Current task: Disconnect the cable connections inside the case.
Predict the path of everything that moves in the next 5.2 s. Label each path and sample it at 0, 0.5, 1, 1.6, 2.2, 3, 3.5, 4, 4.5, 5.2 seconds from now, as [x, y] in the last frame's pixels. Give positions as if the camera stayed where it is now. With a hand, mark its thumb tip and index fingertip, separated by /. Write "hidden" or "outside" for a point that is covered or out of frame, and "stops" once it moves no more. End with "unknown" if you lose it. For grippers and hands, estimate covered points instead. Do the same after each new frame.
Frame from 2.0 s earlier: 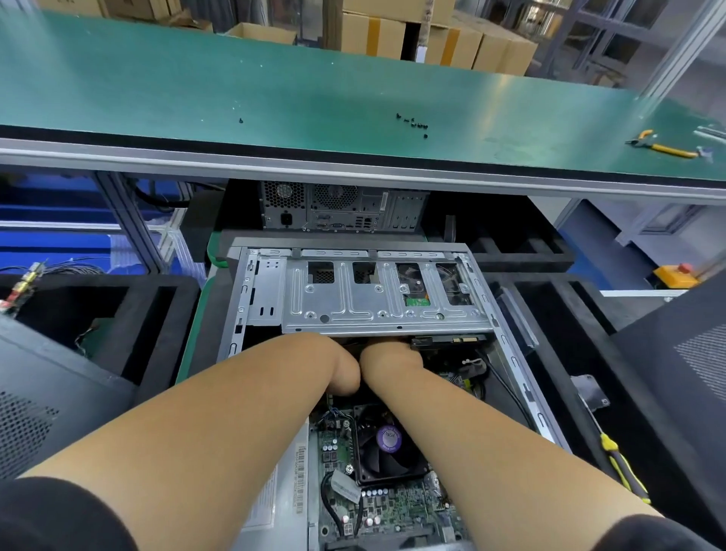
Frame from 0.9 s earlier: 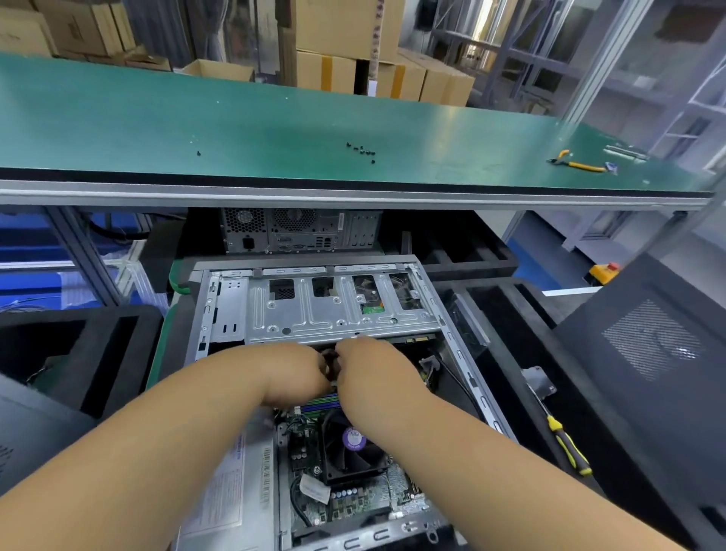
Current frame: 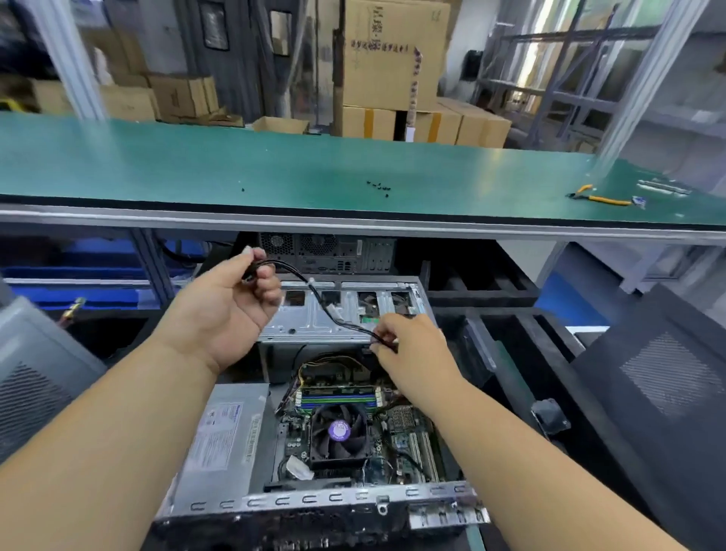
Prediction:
short black cable with connectors: [321, 302] [350, 295] [431, 299] [501, 346] [494, 408] hidden hidden hidden hidden hidden
left hand: [254, 249]/[262, 256] [263, 281]/[275, 282] [357, 327]/[370, 335] [411, 352]/[420, 344] [348, 379]/[366, 380] [279, 340]/[287, 348] [270, 338]/[272, 344] stops
right hand: [375, 338]/[375, 335] [408, 288]/[417, 322] [488, 261]/[512, 275] [518, 335]/[519, 346] [479, 347]/[471, 361] [345, 370]/[354, 387] [291, 372]/[288, 382] [288, 413]/[299, 408] [283, 408]/[292, 404] [353, 377]/[355, 377]

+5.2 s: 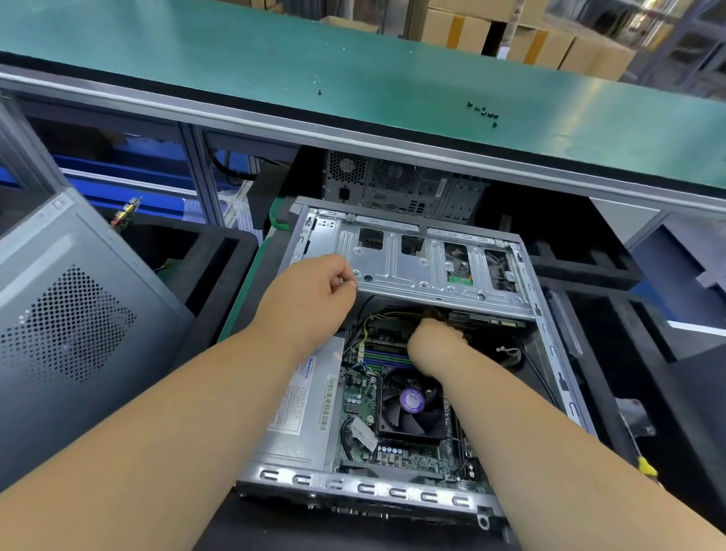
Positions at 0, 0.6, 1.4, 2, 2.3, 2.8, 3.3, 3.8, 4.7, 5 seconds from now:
left hand: [348, 281]/[353, 288] [397, 341]/[405, 315] [408, 327]/[411, 332] [411, 331]/[416, 321] [413, 334]/[416, 319] [408, 328]/[414, 326] [409, 325]/[419, 325] [398, 328]/[398, 331] [389, 342]/[390, 311] [393, 340]/[393, 308]
right hand: [422, 338]/[421, 338] [446, 338]/[456, 353] [444, 346]/[446, 348] [454, 355]/[440, 347] [454, 356]/[436, 344] [451, 353]/[440, 349] [453, 352]/[443, 346] [450, 346]/[443, 344] [455, 344]/[450, 344] [454, 343]/[453, 348]

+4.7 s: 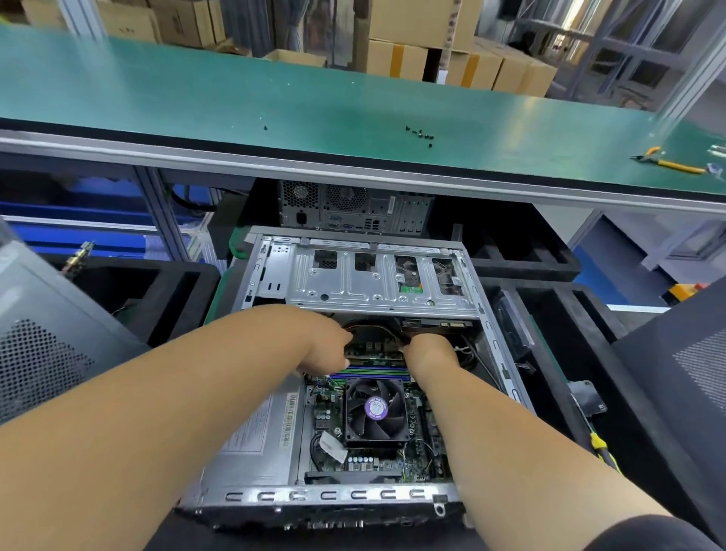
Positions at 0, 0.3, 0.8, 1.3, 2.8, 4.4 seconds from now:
left hand: [349, 355]/[350, 326] [353, 353]/[352, 322] [356, 351]/[346, 323] [350, 356]/[345, 326] [340, 363]/[338, 346] [370, 356]/[359, 358]
right hand: [417, 350]/[413, 350] [416, 349]/[416, 353] [419, 350]/[412, 347] [411, 348]/[414, 350] [413, 347]/[402, 332] [406, 347]/[406, 350]

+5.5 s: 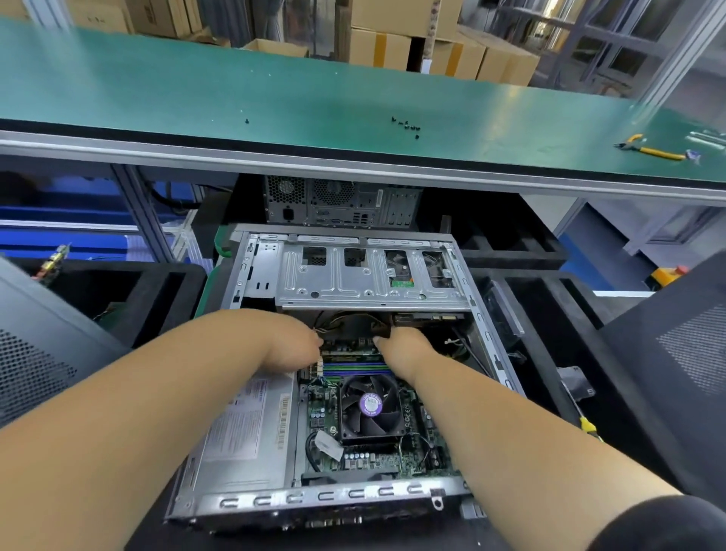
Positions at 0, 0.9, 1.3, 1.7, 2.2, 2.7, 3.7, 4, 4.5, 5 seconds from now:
left hand: [314, 354]/[316, 350] [292, 313]/[314, 311] [281, 319]/[305, 318] [285, 325]/[308, 323] [370, 367]/[384, 354] [384, 399]/[395, 364] [367, 451]/[383, 372] stops
right hand: [383, 336]/[387, 354] [315, 386]/[315, 367] [308, 384]/[320, 382] [321, 384]/[322, 362] [421, 388]/[421, 395] [420, 466]/[429, 439] [426, 454]/[435, 448] [426, 459]/[434, 456] [424, 462]/[435, 459] [424, 451]/[433, 435]

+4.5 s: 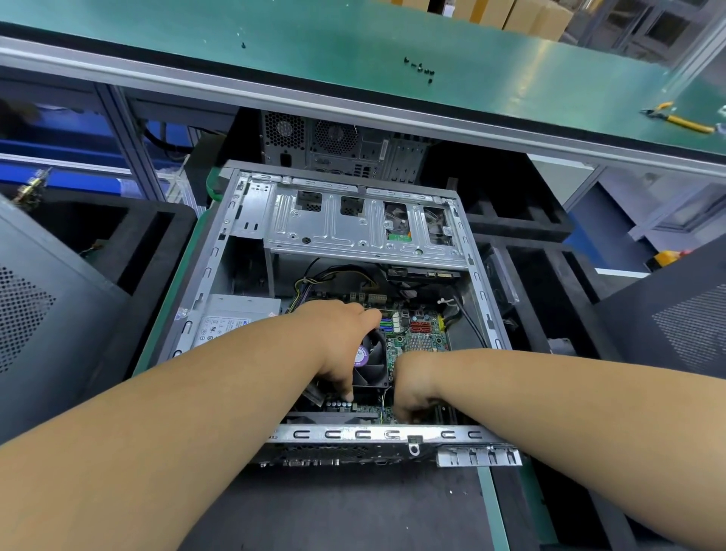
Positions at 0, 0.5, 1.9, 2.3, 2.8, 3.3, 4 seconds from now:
black cable with yellow plug: hidden hidden hidden [446, 315] [447, 314] [447, 313] [414, 328]
left hand: [349, 400]/[372, 328] [351, 399]/[372, 327] [439, 320]/[429, 316] [455, 321]/[439, 320] [443, 324]/[437, 328] [443, 324]/[433, 331] [407, 345]/[406, 341]
right hand: [406, 415]/[416, 413] [407, 404]/[417, 391] [489, 251]/[476, 251] [484, 266]/[486, 278] [478, 272]/[483, 285] [479, 272]/[484, 284] [467, 271]/[460, 272]

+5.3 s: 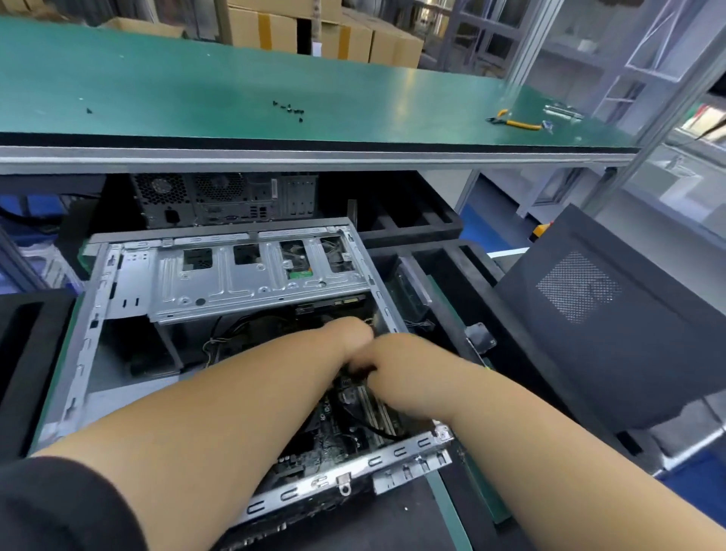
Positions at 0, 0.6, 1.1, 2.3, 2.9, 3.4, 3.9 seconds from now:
black cable with orange plug: [354, 417] [359, 413] [359, 413] [359, 413] [398, 402] [399, 427] [391, 399]
right hand: [377, 374]/[357, 383] [355, 348]/[361, 345] [390, 298]/[390, 300] [392, 301]/[395, 307] [391, 299]/[395, 299] [381, 323]/[403, 332] [379, 319]/[402, 331]

